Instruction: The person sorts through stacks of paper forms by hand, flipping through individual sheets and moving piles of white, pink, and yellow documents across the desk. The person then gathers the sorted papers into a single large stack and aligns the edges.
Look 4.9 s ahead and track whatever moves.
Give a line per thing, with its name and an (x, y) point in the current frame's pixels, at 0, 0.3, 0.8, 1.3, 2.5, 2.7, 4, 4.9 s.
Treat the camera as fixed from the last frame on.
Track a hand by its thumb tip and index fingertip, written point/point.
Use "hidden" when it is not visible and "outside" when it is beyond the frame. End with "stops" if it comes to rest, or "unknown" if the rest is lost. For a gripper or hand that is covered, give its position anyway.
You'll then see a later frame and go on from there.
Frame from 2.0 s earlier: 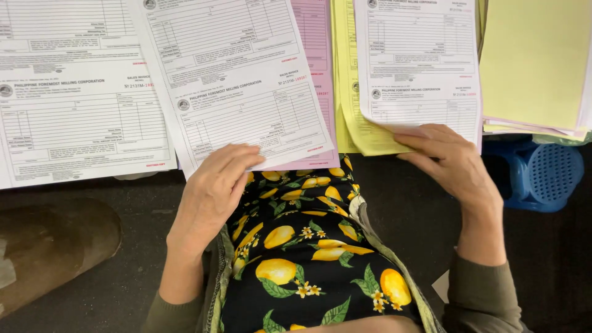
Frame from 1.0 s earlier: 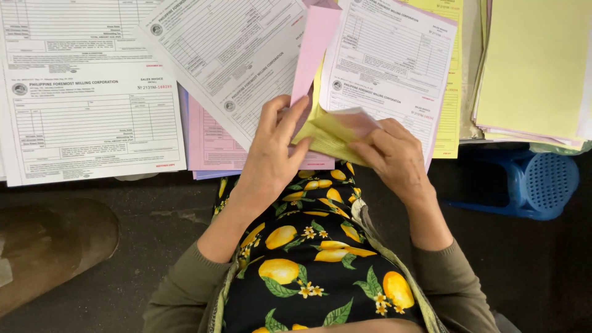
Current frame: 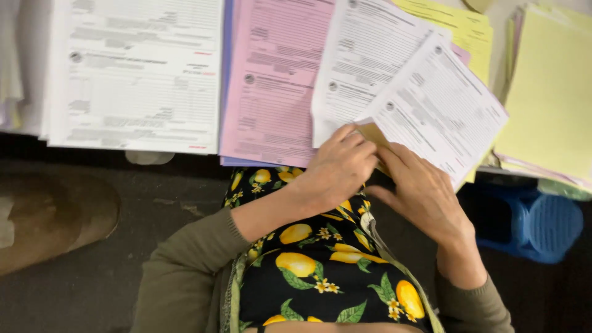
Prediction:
thin bundle of white, pink and yellow forms: (430, 106) (444, 71) (212, 43) (174, 65) (314, 81) (311, 83) (462, 6) (430, 72)
white invoice sheet: (139, 63) (139, 63) (123, 94) (150, 133) (141, 81) (145, 76) (256, 40) (274, 48)
pink invoice sheet: (276, 83) (276, 83) (276, 83) (276, 83) (276, 83) (276, 83) (276, 83) (332, 115)
left hand: (359, 169)/(363, 163) (233, 142)/(253, 109) (126, 142)/(125, 133) (141, 150)/(131, 112) (139, 168)/(132, 169) (149, 159)/(145, 159) (267, 143)/(276, 125) (268, 146)/(262, 136)
right hand: (371, 197)/(378, 149) (443, 120)/(468, 79) (187, 104)/(159, 83) (170, 106)/(198, 107) (303, 170)/(293, 157) (299, 167)/(293, 156) (452, 78)/(480, 36) (426, 146)/(432, 141)

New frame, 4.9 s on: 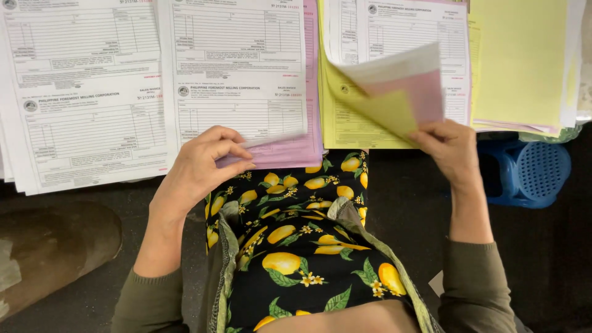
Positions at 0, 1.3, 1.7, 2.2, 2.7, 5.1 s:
thin bundle of white, pink and yellow forms: (402, 65) (474, 21) (398, 64) (466, 66) hidden (410, 18)
white invoice sheet: (88, 93) (81, 91) (105, 61) (210, 65) (327, 56) hidden
pink invoice sheet: hidden (249, 80) (249, 80) (291, 91) (393, 81) hidden
left hand: (249, 166)/(242, 157) (101, 178)/(102, 165) (136, 140)/(146, 119) (240, 161)/(242, 148) (338, 142)/(364, 124) outside
right hand: (409, 139)/(414, 133) (472, 73)/(479, 32) (403, 141)/(400, 130) (484, 79)/(484, 67) unknown

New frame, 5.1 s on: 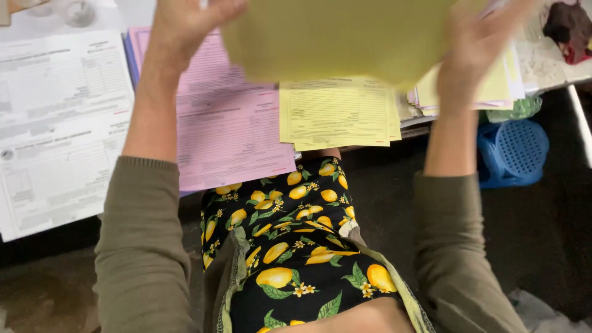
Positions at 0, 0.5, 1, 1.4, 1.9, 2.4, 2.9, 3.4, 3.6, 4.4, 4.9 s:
thick stack of collated forms with yellow back: (490, 74) (490, 74) (468, 59) (446, 60) (453, 56) (459, 51) (458, 63) (459, 62) (455, 61) stops
left hand: (251, 9)/outside (269, 45)/(248, 5) (235, 146)/(234, 122) (310, 167)/(308, 133) (326, 174)/(330, 135) stops
right hand: (468, 9)/outside (406, 59)/(443, 30) (488, 76)/(507, 64) (490, 101)/(503, 104) (457, 100)/(484, 98) (496, 91)/(491, 88) (485, 92)/(483, 90) (483, 95)/(481, 94) (484, 97)/(479, 100) (496, 84)/(486, 86) (493, 85)/(481, 87)

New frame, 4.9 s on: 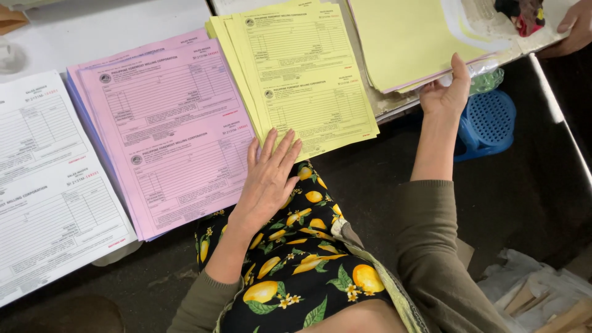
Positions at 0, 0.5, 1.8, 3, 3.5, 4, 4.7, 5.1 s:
thick stack of collated forms with yellow back: (414, 35) (414, 28) (212, 159) (176, 104) (176, 115) (233, 123) (217, 139) (169, 128)
left hand: (297, 179)/(297, 141) (300, 182)/(299, 142) (144, 180)/(139, 164) (77, 163)/(33, 150) (103, 184)/(66, 153) (151, 137)/(151, 100) (147, 156)/(144, 133) (71, 188)/(89, 177)
right hand: (457, 57)/(448, 60) (427, 68)/(445, 52) (270, 131)/(273, 114) (288, 67)/(311, 28) (275, 81)/(285, 49) (260, 88)/(255, 74) (268, 108)/(274, 67) (275, 83)/(264, 68)

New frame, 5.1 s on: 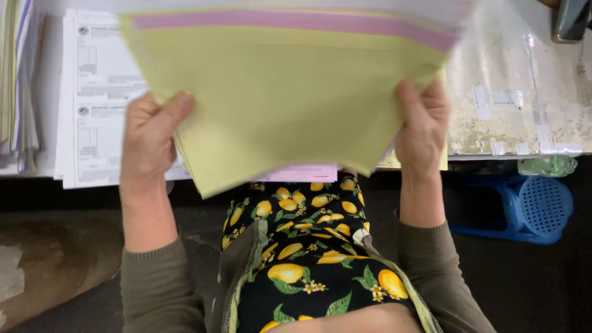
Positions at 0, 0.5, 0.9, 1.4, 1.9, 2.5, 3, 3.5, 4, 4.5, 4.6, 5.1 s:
thick stack of collated forms with yellow back: (296, 93) (296, 102) (304, 102) (315, 69) (304, 90) (293, 103) (295, 103) (297, 94) (311, 111) (317, 123) (316, 105) (316, 112)
left hand: (201, 111)/(213, 109) (191, 124)/(165, 62) (199, 112)/(215, 63) (215, 101)/(197, 77) (215, 108)/(201, 83) (265, 96)/(271, 45) (261, 105)/(248, 48) (224, 126)/(229, 108) (200, 119)/(189, 101) (226, 142)/(211, 118) (226, 138)/(219, 115) (260, 108)/(276, 80)
right hand: (398, 88)/(392, 72) (434, 93)/(469, 60) (411, 95)/(423, 56) (413, 83)/(422, 73) (382, 104)/(394, 83) (347, 114)/(347, 77) (353, 94)/(357, 64) (370, 100)/(366, 80) (426, 123)/(437, 107) (391, 135)/(406, 115) (382, 133)/(387, 117) (355, 119)/(359, 91)

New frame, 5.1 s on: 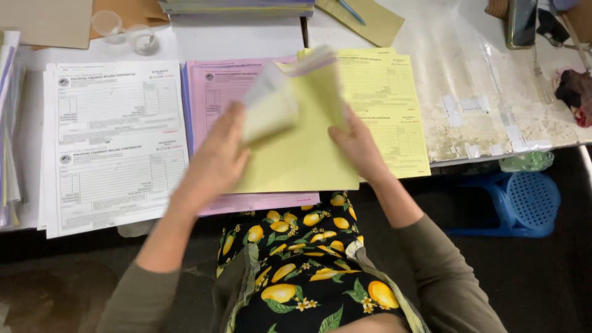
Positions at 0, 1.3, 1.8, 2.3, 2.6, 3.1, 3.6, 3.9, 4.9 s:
thick stack of collated forms with yellow back: (291, 130) (270, 127) (271, 118) (270, 96) (257, 101) (310, 121) (271, 156) (284, 139) (266, 129)
left hand: (235, 133)/(247, 105) (166, 163)/(159, 142) (179, 144)/(111, 90) (193, 111)/(156, 85) (188, 117)/(166, 99) (244, 119)/(257, 93) (231, 120)/(227, 91) (237, 133)/(222, 102) (174, 142)/(161, 124)
right hand: (330, 131)/(332, 104) (369, 130)/(368, 110) (363, 124)/(402, 74) (367, 95)/(382, 82) (350, 106)/(353, 94) (344, 102)/(343, 88) (315, 158)/(291, 127) (340, 113)/(338, 95) (367, 120)/(395, 80)

